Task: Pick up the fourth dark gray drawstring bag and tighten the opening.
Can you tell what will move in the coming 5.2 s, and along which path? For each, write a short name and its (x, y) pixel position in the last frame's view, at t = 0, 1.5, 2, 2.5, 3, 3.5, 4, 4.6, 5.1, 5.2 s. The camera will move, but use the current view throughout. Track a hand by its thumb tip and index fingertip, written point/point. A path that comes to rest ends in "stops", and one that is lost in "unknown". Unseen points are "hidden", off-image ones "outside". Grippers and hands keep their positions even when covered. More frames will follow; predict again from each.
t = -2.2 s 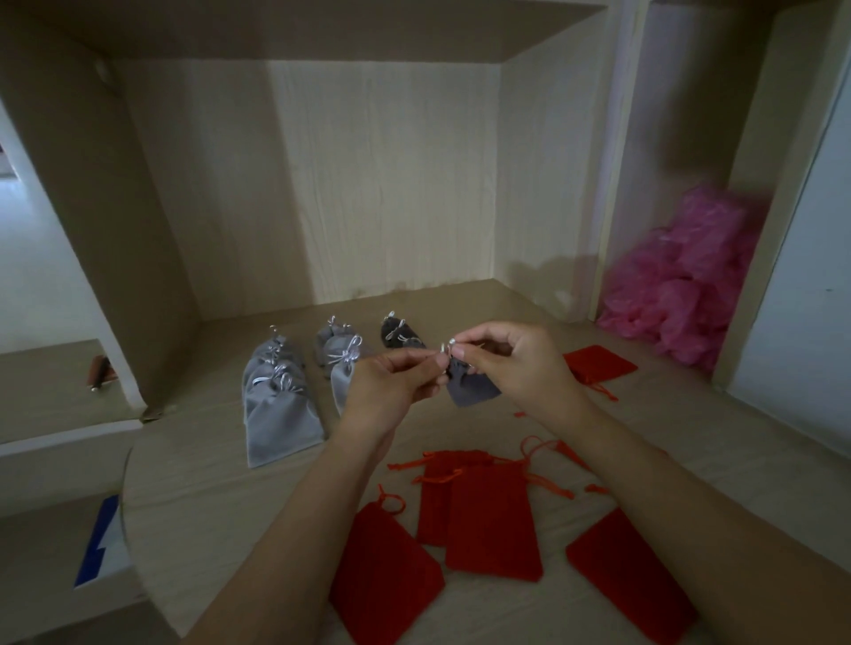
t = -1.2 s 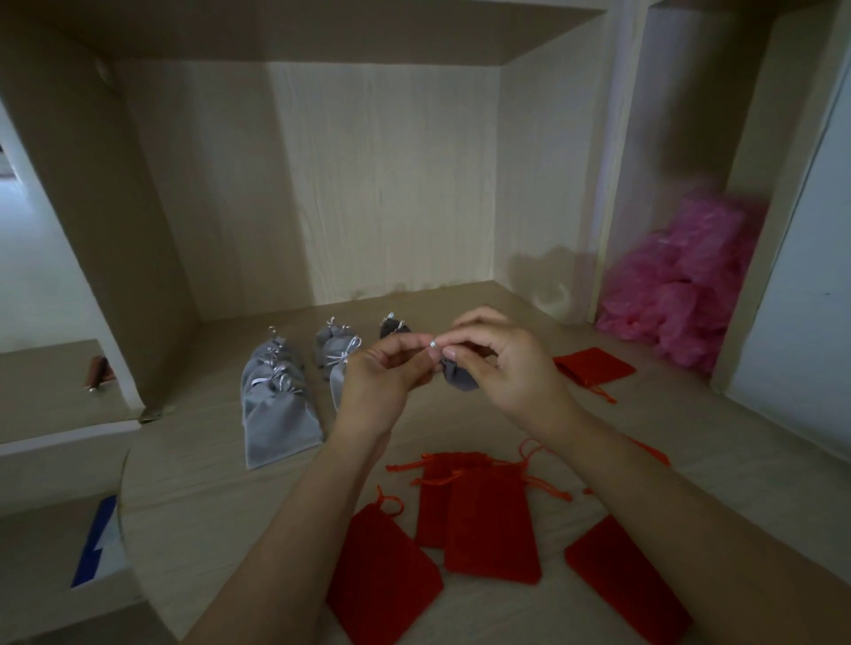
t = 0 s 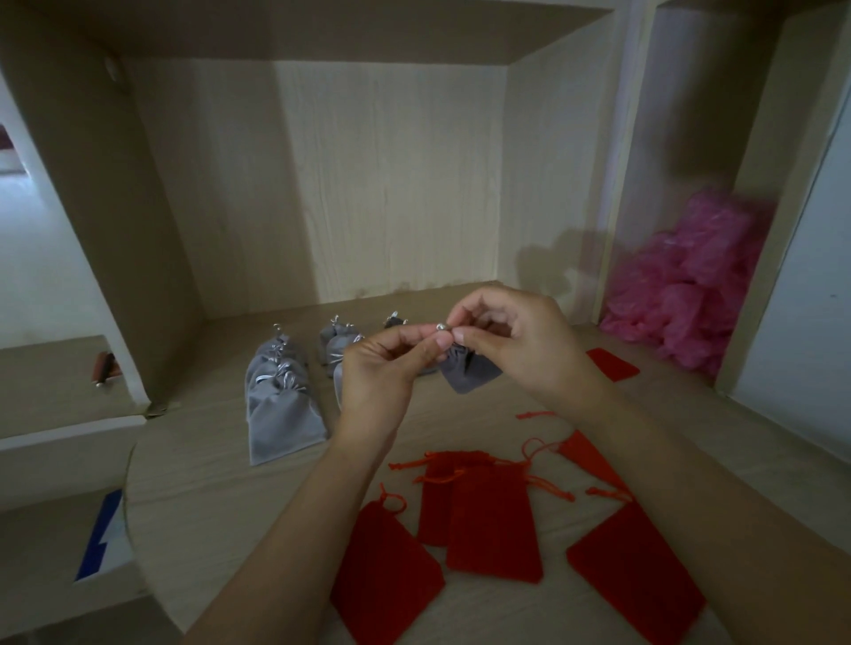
dark gray drawstring bag: (468, 368) (449, 382) (464, 390) (460, 379) (454, 381) (446, 379) (459, 380) (476, 400) (484, 410) (484, 409)
left hand: (445, 338)/(447, 329) (433, 325)/(440, 298) (444, 328)/(457, 304) (437, 330)/(441, 320) (430, 324)/(441, 319) (437, 325)/(443, 312) (439, 335)/(448, 326) (452, 335)/(466, 341) (459, 370)/(462, 358) (459, 370)/(462, 358)
right hand: (452, 334)/(447, 328) (442, 332)/(441, 319) (448, 340)/(446, 331) (447, 325)/(446, 320) (437, 340)/(440, 331) (442, 335)/(440, 333) (450, 328)/(463, 365) (444, 342)/(446, 346) (468, 364)/(480, 381) (464, 362)/(486, 382)

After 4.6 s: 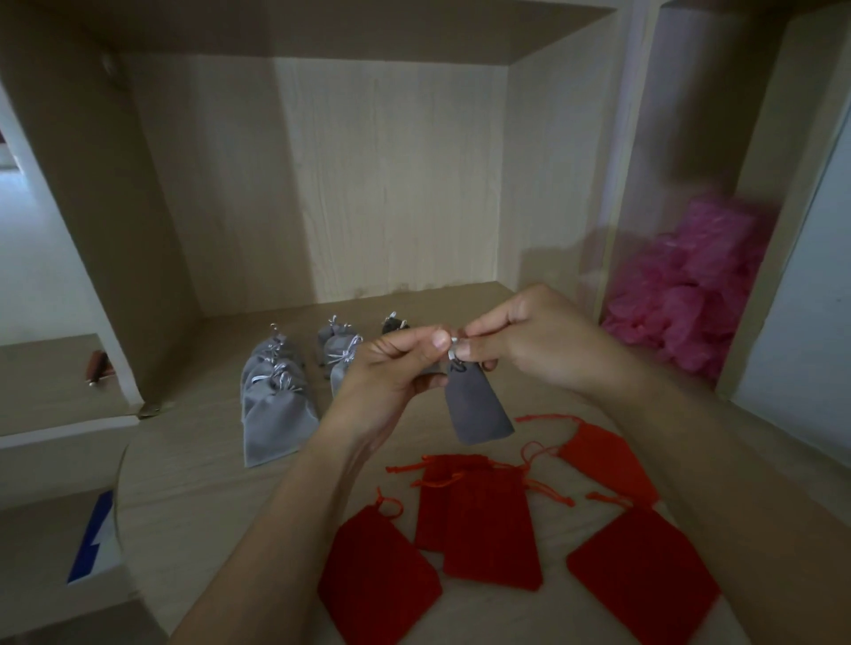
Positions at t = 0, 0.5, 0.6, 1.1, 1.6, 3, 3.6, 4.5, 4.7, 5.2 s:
dark gray drawstring bag: (475, 403) (483, 413) (483, 412) (476, 408) (483, 416) (457, 382) (460, 380) (454, 379) (458, 365) (463, 362)
left hand: (451, 337)/(466, 342) (458, 372)/(461, 360) (458, 372)/(461, 360) (453, 361)/(460, 365) (471, 372)/(462, 381) (440, 331)/(445, 333) (444, 333)/(449, 334) (435, 325)/(438, 335) (437, 322)/(440, 337) (436, 325)/(446, 341)
right hand: (443, 344)/(445, 347) (468, 366)/(479, 384) (463, 364)/(486, 384) (468, 351)/(470, 373) (466, 363)/(466, 372) (462, 337)/(455, 331) (454, 334)/(453, 327) (450, 329)/(445, 325) (454, 324)/(451, 317) (460, 317)/(452, 311)

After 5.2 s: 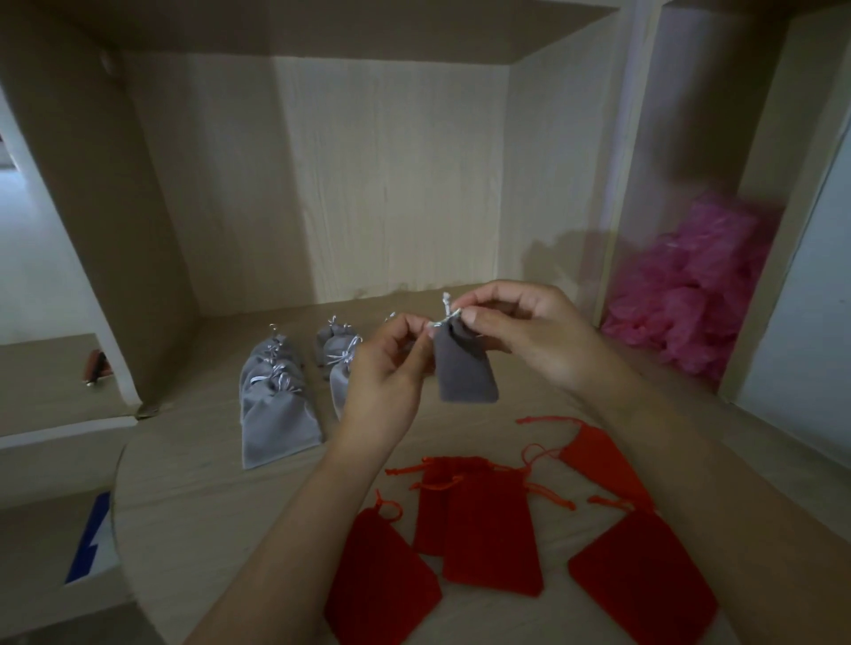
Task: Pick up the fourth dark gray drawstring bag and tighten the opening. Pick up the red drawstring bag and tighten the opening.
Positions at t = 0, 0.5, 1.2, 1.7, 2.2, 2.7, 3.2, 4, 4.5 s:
dark gray drawstring bag: (463, 363) (473, 366) (472, 364) (454, 375) (436, 367) (449, 374) stops
red drawstring bag: (492, 531) (492, 531) (492, 531) (492, 531) (492, 531) (492, 531) (504, 524) (493, 380) (485, 410)
left hand: (436, 326)/(447, 342) (441, 330)/(449, 341) (430, 328)/(441, 342) (430, 363)/(431, 354) (419, 360)/(396, 357) (469, 461)/(453, 437) (482, 488)/(471, 468) (438, 367)/(445, 374) (449, 365)/(448, 390)
right hand: (460, 318)/(453, 311) (460, 317)/(453, 315) (474, 340)/(461, 327) (482, 378)/(483, 374) (494, 398)/(492, 388) (497, 406)/(490, 395) (493, 400)/(472, 395) (534, 326)/(562, 357) (472, 401)/(475, 376)

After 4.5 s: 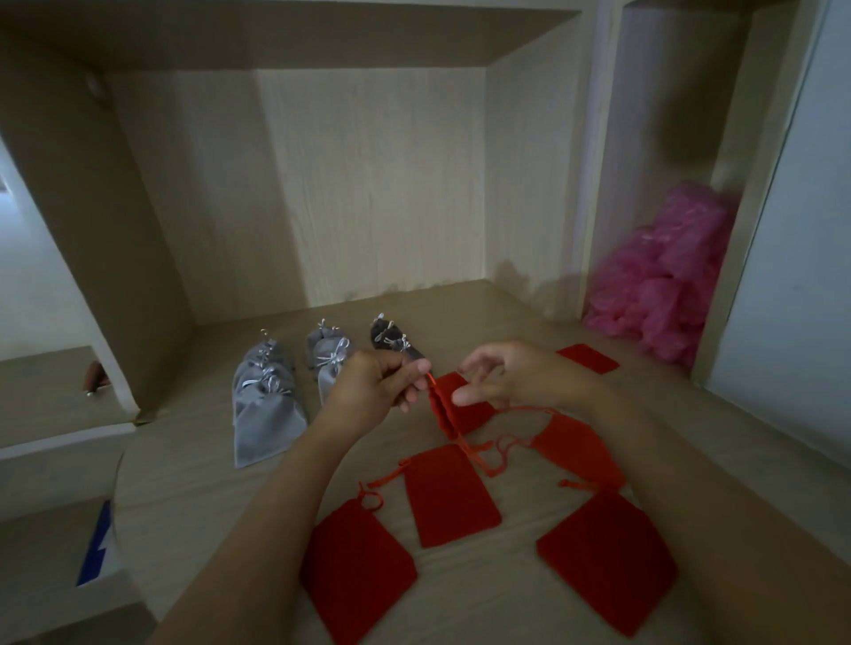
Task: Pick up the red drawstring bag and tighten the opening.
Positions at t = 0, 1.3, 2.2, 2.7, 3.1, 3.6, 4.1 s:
red drawstring bag: (459, 403) (433, 367) (432, 419) (434, 427) (439, 428) (442, 421) (459, 413)
left hand: (426, 362)/(426, 386) (371, 341)/(383, 349) (377, 341)/(379, 349) (412, 357)/(425, 363) (412, 354)/(419, 362) (424, 356)/(440, 351) (399, 334)/(413, 345)
right hand: (447, 395)/(453, 372) (491, 317)/(504, 345) (444, 341)/(441, 324) (409, 357)/(393, 334) (414, 354)/(401, 330) (433, 343)/(411, 316) (423, 352)/(418, 357)

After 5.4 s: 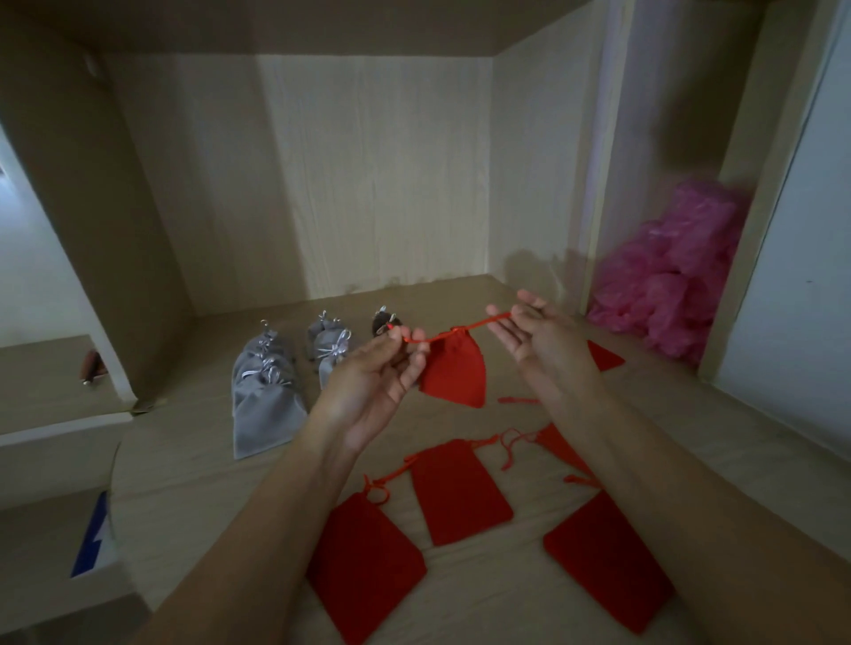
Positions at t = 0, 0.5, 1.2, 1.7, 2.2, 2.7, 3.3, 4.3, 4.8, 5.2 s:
red drawstring bag: (453, 368) (472, 392) (432, 390) (447, 374) (450, 406) (436, 398) (436, 404) (446, 399) (448, 409) (419, 394)
left hand: (403, 330)/(414, 332) (457, 403)/(449, 397) (438, 365)/(444, 369) (412, 341)/(418, 332) (424, 354)/(431, 354) (419, 349)/(423, 328) (428, 357)/(437, 344) (419, 342)/(429, 350) (430, 355)/(436, 358) (425, 340)/(435, 337)
right hand: (508, 313)/(512, 294) (476, 327)/(466, 318) (458, 374)/(456, 375) (437, 355)/(425, 351) (427, 347)/(420, 346) (447, 319)/(437, 367) (438, 370)/(429, 372) (422, 345)/(423, 330) (430, 359)/(434, 354) (426, 359)/(422, 355)

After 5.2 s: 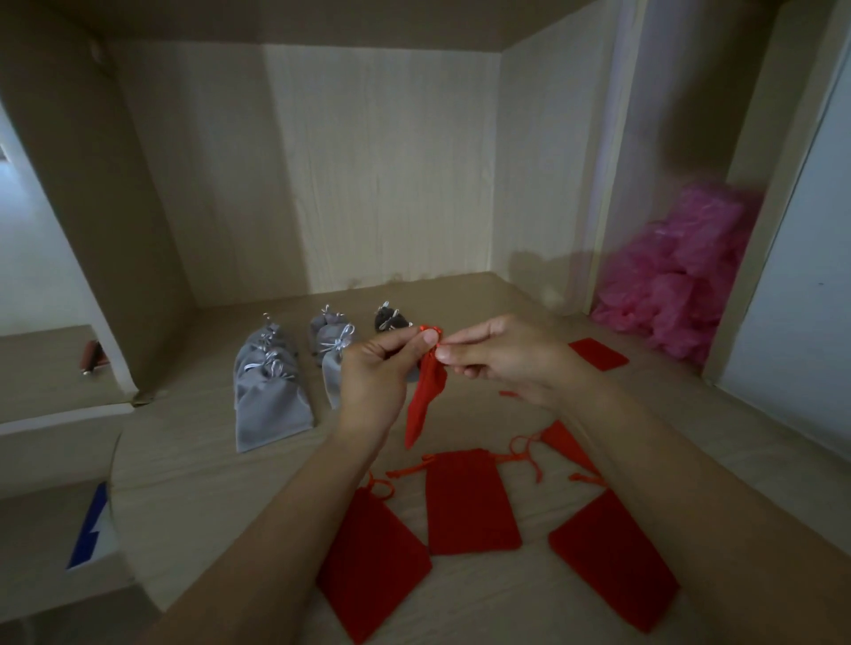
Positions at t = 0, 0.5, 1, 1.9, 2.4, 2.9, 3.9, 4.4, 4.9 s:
red drawstring bag: (425, 390) (432, 390) (437, 393) (461, 399) (449, 402) (450, 398) (438, 390) (433, 391) (461, 376)
left hand: (432, 335)/(442, 332) (427, 325)/(441, 326) (429, 318)/(438, 334) (426, 360)/(433, 347) (426, 348)/(433, 361) (435, 359)/(425, 358) (438, 333)/(435, 330) (433, 332)/(423, 329) (446, 334)/(439, 351)
right hand: (432, 354)/(428, 350) (422, 343)/(423, 335) (421, 345)/(414, 352) (435, 351)/(430, 356) (431, 351)/(429, 353) (430, 358)/(436, 363) (450, 333)/(438, 334) (438, 335)/(432, 332) (459, 327)/(459, 324)

